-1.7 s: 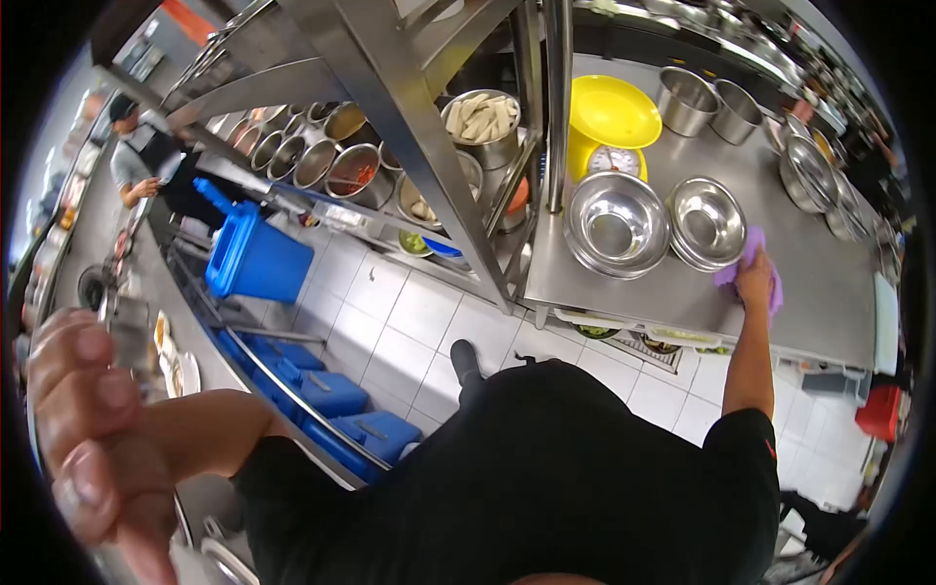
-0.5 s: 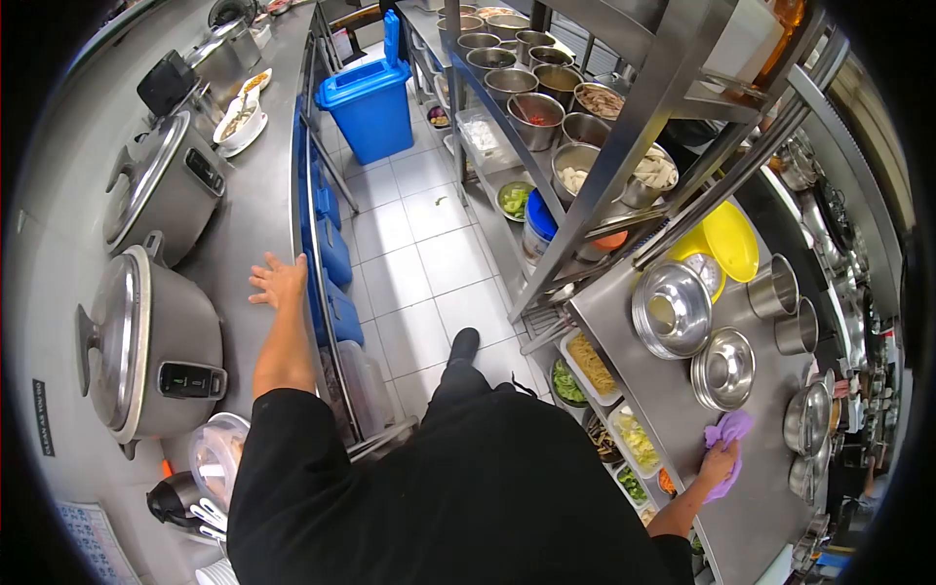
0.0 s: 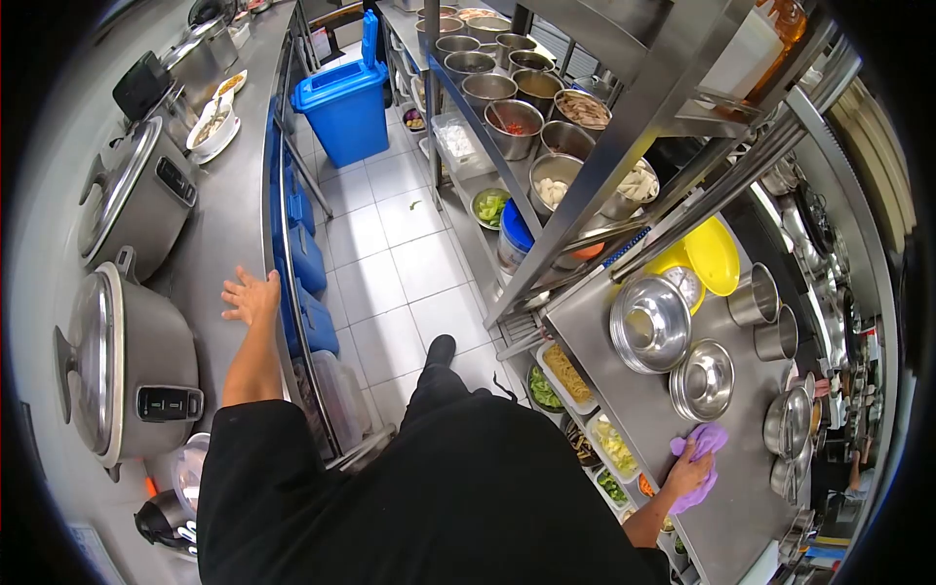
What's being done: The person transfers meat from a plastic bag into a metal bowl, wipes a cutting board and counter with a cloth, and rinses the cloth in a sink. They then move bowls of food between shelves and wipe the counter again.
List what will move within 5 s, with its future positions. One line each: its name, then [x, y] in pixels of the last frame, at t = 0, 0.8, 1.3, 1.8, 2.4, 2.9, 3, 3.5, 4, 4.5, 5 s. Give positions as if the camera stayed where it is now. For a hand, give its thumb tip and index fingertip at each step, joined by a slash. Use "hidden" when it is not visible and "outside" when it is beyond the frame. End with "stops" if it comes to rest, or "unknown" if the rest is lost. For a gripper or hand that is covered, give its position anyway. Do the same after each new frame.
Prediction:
left hand: [272, 275]/[235, 269] [272, 275]/[235, 269] [269, 277]/[234, 270] [271, 278]/[234, 269] [270, 278]/[235, 269] [276, 277]/[240, 268] [276, 276]/[240, 269] [288, 283]/[279, 259] [596, 381]/[626, 321] [655, 477]/[707, 414] [657, 525]/[694, 494]
right hand: [694, 444]/[712, 451] [697, 447]/[713, 451] [698, 448]/[713, 451] [697, 448]/[713, 452] [699, 448]/[713, 453] [694, 449]/[711, 451] [695, 450]/[711, 451] [697, 449]/[713, 450] [725, 457]/[738, 455] [602, 472]/[629, 472] [607, 537]/[629, 538]

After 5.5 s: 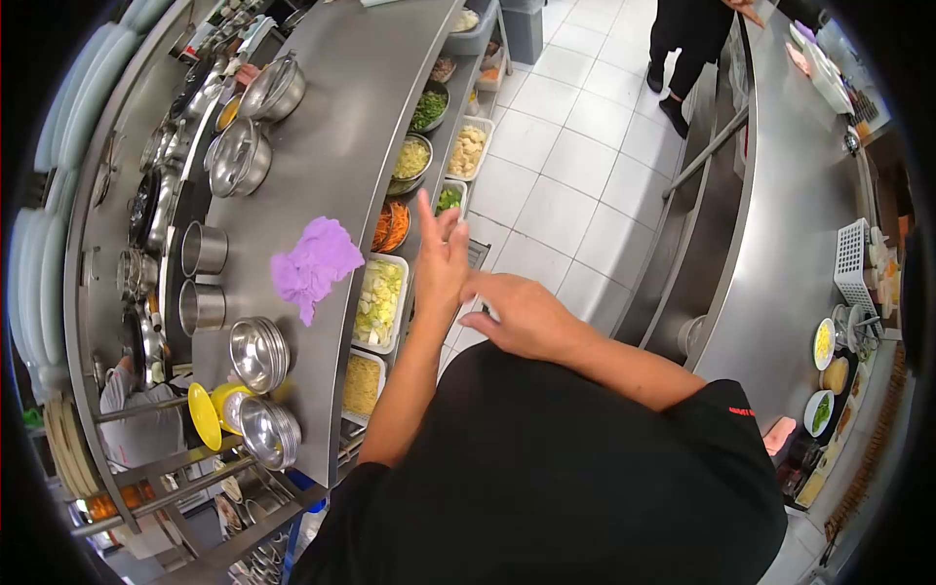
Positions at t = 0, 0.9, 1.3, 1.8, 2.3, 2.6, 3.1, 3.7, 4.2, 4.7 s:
left hand: [461, 226]/[419, 195] [522, 130]/[516, 80] [558, 91]/[538, 52] [643, 76]/[638, 50] [664, 80]/[653, 59] [661, 82]/[644, 63] [657, 89]/[640, 77] [658, 93]/[638, 77] [661, 94]/[640, 76] [540, 156]/[533, 165]
right hand: [468, 321]/[469, 291] [527, 123]/[523, 120] [561, 75]/[549, 78] [652, 69]/[642, 72] [672, 70]/[661, 75] [674, 73]/[659, 75] [668, 92]/[652, 89] [666, 93]/[651, 90] [666, 88]/[653, 90] [654, 115]/[645, 111]

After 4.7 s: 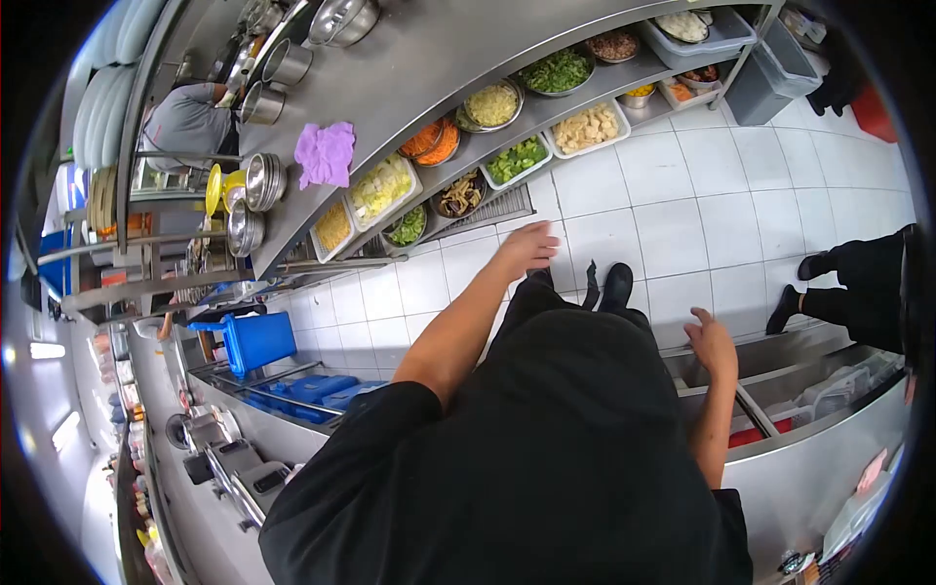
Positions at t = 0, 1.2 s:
left hand: [549, 230]/[550, 225] [404, 159]/[412, 157]
right hand: [690, 324]/[695, 307] [426, 139]/[433, 138]

